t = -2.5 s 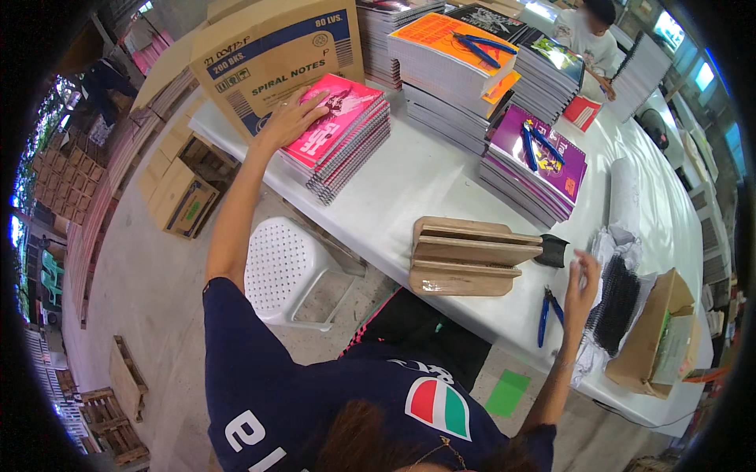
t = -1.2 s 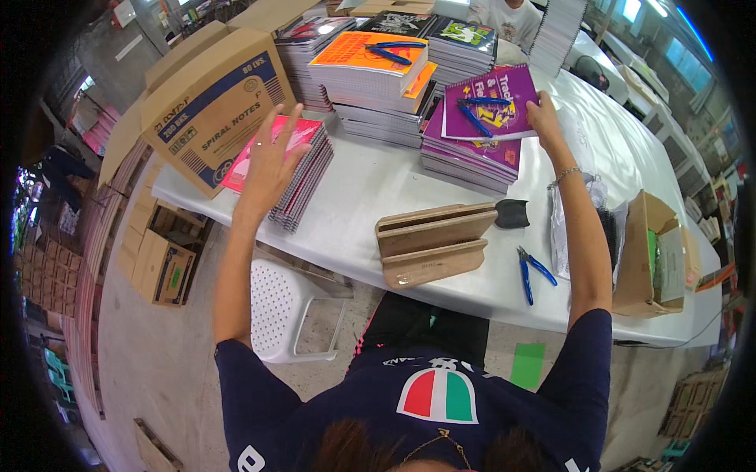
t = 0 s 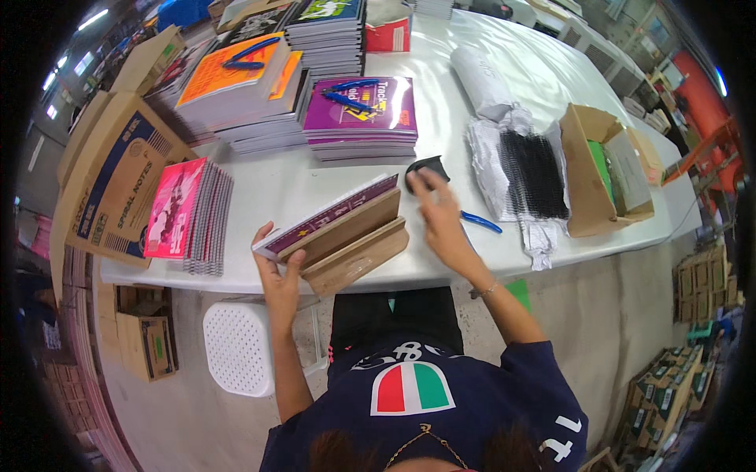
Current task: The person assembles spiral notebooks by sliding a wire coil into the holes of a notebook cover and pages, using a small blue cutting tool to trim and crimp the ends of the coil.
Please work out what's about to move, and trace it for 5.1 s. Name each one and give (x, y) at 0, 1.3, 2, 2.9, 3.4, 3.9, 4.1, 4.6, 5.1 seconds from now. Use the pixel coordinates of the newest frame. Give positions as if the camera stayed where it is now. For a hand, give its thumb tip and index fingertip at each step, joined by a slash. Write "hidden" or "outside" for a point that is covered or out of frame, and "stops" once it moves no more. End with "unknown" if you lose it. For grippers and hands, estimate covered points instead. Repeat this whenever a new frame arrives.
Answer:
purple Track & Field notebook: (325, 219) (308, 207) (301, 207) (313, 219) (305, 210) stops
slotted wooden stand: (352, 245) (314, 245) stops
black rubber pad: (426, 173) (426, 173) (426, 173) (426, 173) (426, 173) (414, 178) (428, 171) (412, 176) (403, 163)
black spiral wire coil: hidden hidden (428, 194) (435, 195) (410, 203) (428, 210) (434, 209) stops
left hand: (302, 250)/(270, 223) (401, 203)/(375, 173) (390, 201)/(374, 200) (387, 229)/(382, 215) (387, 211)/(381, 192) (389, 215)/(384, 195) (394, 211)/(384, 196) (390, 213)/(380, 197) (386, 214)/(372, 196)
right hand: (425, 206)/(415, 175) (539, 172)/(540, 162) (407, 196)/(402, 185) (408, 231)/(396, 220) (407, 211)/(398, 201) (415, 169)/(413, 172) (424, 184)/(432, 156) (416, 207)/(419, 177) (418, 167)/(401, 166)

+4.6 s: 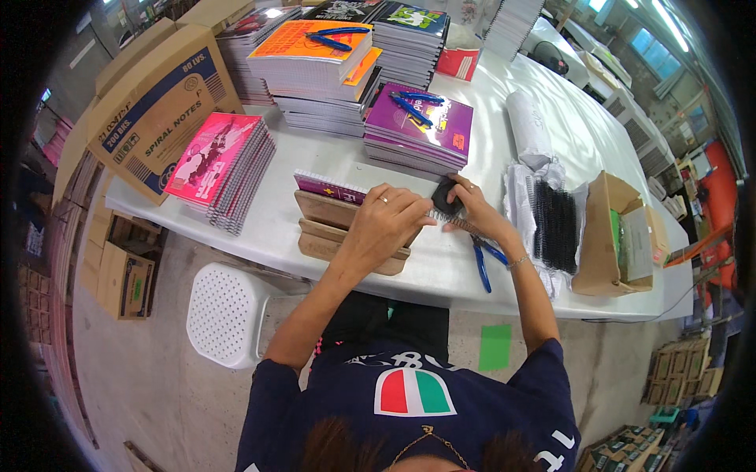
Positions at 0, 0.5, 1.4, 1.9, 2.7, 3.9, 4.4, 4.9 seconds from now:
purple Track & Field notebook: (352, 196) (349, 194) (353, 195) (359, 194) (369, 195) (369, 187) stops
slotted wooden stand: (350, 231) (350, 231) (353, 236) (358, 234) (363, 240) (365, 236) stops
black rubber pad: (446, 197) (446, 183) (412, 191) (415, 189) (401, 178) (400, 172) (358, 168) hidden
black spiral wire coil: (465, 227) (465, 227) (454, 230) (443, 226) (431, 206) (410, 187) (400, 192) (400, 185)
left hand: (429, 223)/(425, 206) (425, 223)/(418, 202) (403, 228)/(385, 208) (394, 215)/(381, 176) (378, 201)/(352, 163) (345, 174)/(320, 141) (330, 174)/(317, 148) (333, 173)/(321, 145)
right hand: (444, 227)/(455, 200) (462, 190)/(445, 184) (431, 211)/(433, 205) (415, 199)/(411, 194) (409, 169)/(403, 172) (392, 183)/(416, 175) (366, 160)/(371, 172) (379, 145)/(375, 154)

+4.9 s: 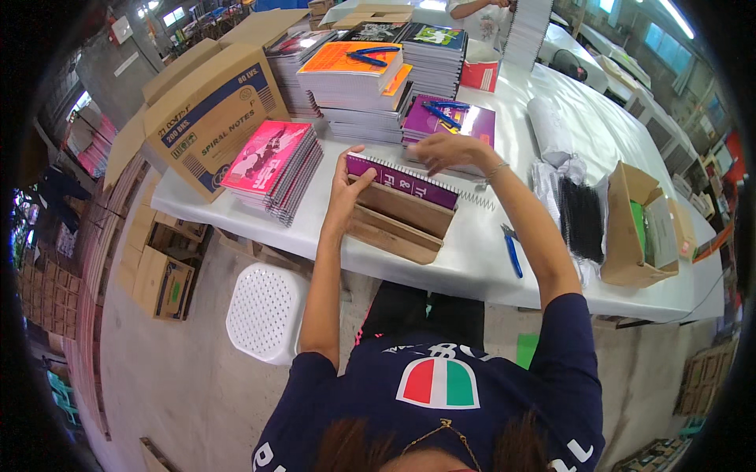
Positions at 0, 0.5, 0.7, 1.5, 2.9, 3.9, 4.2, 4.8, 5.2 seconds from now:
purple Track & Field notebook: (402, 183) (398, 187) (401, 186) (402, 188) (414, 185) (419, 186) (419, 187) (273, 120) (259, 156)
slotted wooden stand: (398, 222) (395, 226) (398, 225) (400, 229) (419, 225) stops
black rubber pad: hidden hidden hidden (388, 157) (437, 172) stops
blue-handled cutters: (513, 247) (513, 247) (513, 247) (513, 247) (513, 247) (367, 209) (380, 220) (504, 235) (508, 241)
left hand: (374, 170)/(363, 147) (372, 173)/(360, 152) (374, 173)/(362, 151) (370, 172)/(356, 148) (376, 186)/(371, 182) (370, 195)/(376, 180) (371, 196)/(376, 180) (220, 145)/(222, 140) (217, 169)/(214, 169)
right hand: (412, 145)/(409, 156) (416, 195)/(418, 191) (410, 189)/(415, 192) (360, 146)/(381, 164) (498, 220)/(507, 201) (367, 216)/(374, 196) (377, 207)/(375, 203) (502, 241)/(503, 226) (507, 202)/(507, 189)

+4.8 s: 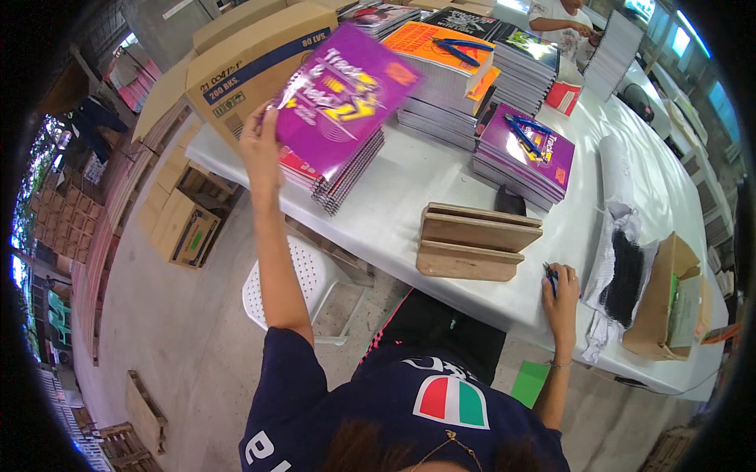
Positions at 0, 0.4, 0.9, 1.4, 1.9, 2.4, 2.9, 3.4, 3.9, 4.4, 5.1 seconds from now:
purple Track & Field notebook: (343, 100) (315, 131) stops
purple Track & Field notebook: (527, 147) (527, 147) (527, 147) (523, 159) (613, 162) (569, 218) (471, 213) (456, 203) (463, 208) (473, 206) (463, 203)
slotted wooden stand: (472, 243) (472, 243) (472, 243) (472, 243) (472, 243) (472, 243) (465, 249) (446, 235) stops
black spiral wire coil: hidden hidden hidden hidden hidden hidden hidden hidden hidden (645, 290) (562, 250)
blue-handled pliers: (524, 132) (524, 132) (524, 132) (531, 116) (504, 130) stops
left hand: (272, 113)/(275, 106) (264, 133)/(261, 132) (266, 139)/(265, 140) (255, 142)/(242, 131) (302, 170)/(289, 156) (382, 204)/(381, 191) (440, 218)/(426, 179) (425, 183)/(410, 146) (424, 188)/(406, 156) (533, 245)/(527, 221) (523, 237)/(509, 227)
right hand: (547, 281)/(553, 267) (564, 244)/(567, 230) (554, 153)/(561, 158) (578, 115)/(584, 109) (612, 191)/(624, 181) (592, 228)/(600, 214) (573, 261)/(585, 226) (611, 297)/(622, 293) (612, 298)/(619, 296) (637, 299)/(637, 299) (546, 244)/(550, 232)

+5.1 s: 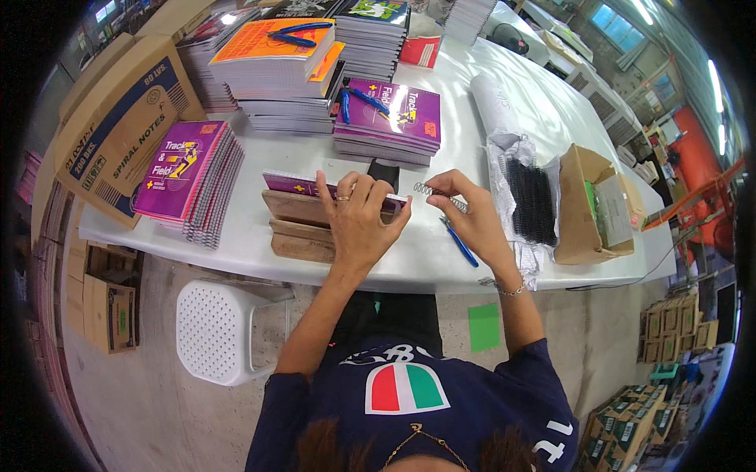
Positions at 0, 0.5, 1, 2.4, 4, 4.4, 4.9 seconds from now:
black rubber pad: (384, 173) (384, 173) (384, 173) (383, 168) (408, 161) (388, 179) (394, 153)
black spiral wire coil: (451, 201) (457, 208) (454, 206) (426, 207) (416, 202) (424, 198) (413, 186)
left hand: (406, 202)/(388, 197) (395, 222)/(391, 212) (391, 223)/(391, 212) (407, 215)/(400, 199) (384, 201)/(357, 183) (370, 197)/(340, 178) (358, 194)/(326, 176)
right hand: (431, 201)/(432, 188) (421, 225)/(411, 209) (427, 221)/(413, 216) (377, 157)/(364, 159) (388, 166)/(382, 169) (377, 174)/(363, 169) (385, 117)/(367, 154)

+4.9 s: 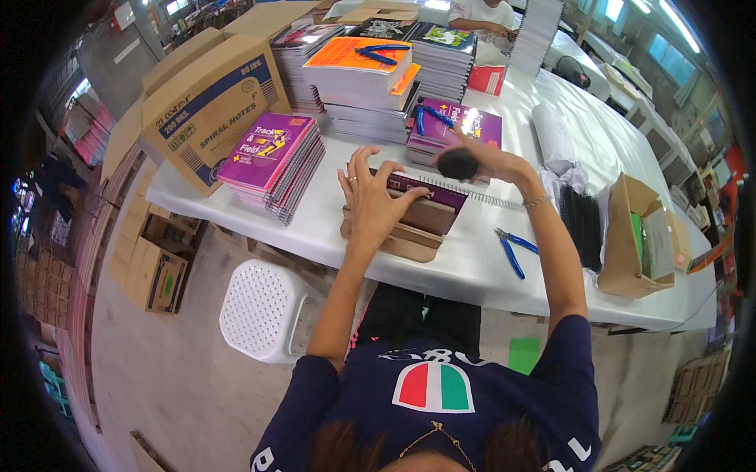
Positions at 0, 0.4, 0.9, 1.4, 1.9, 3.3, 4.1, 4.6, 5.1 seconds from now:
black rubber pad: (458, 164) (441, 179) (463, 203) (481, 222) (420, 178) (431, 162) (401, 169) (421, 162) (375, 160)
black spiral wire coil: (472, 195) (461, 194) (452, 189) (450, 184) (448, 200) (453, 188) (429, 188) (422, 174) (406, 179)
left hand: (424, 193)/(398, 175) (415, 191)/(393, 171) (408, 187)/(380, 163) (408, 185)/(381, 164) (405, 188)/(378, 165) (400, 181)/(380, 160) (371, 178)/(359, 158) (379, 173)/(370, 151) (358, 175)/(347, 149)
right hand: (452, 130)/(435, 164) (433, 149)/(423, 173) (419, 183)/(434, 184) (461, 208)/(464, 205) (406, 167)/(396, 167) (412, 147)/(431, 159) (382, 155)/(399, 156) (411, 144)/(423, 148) (358, 144)/(372, 157)

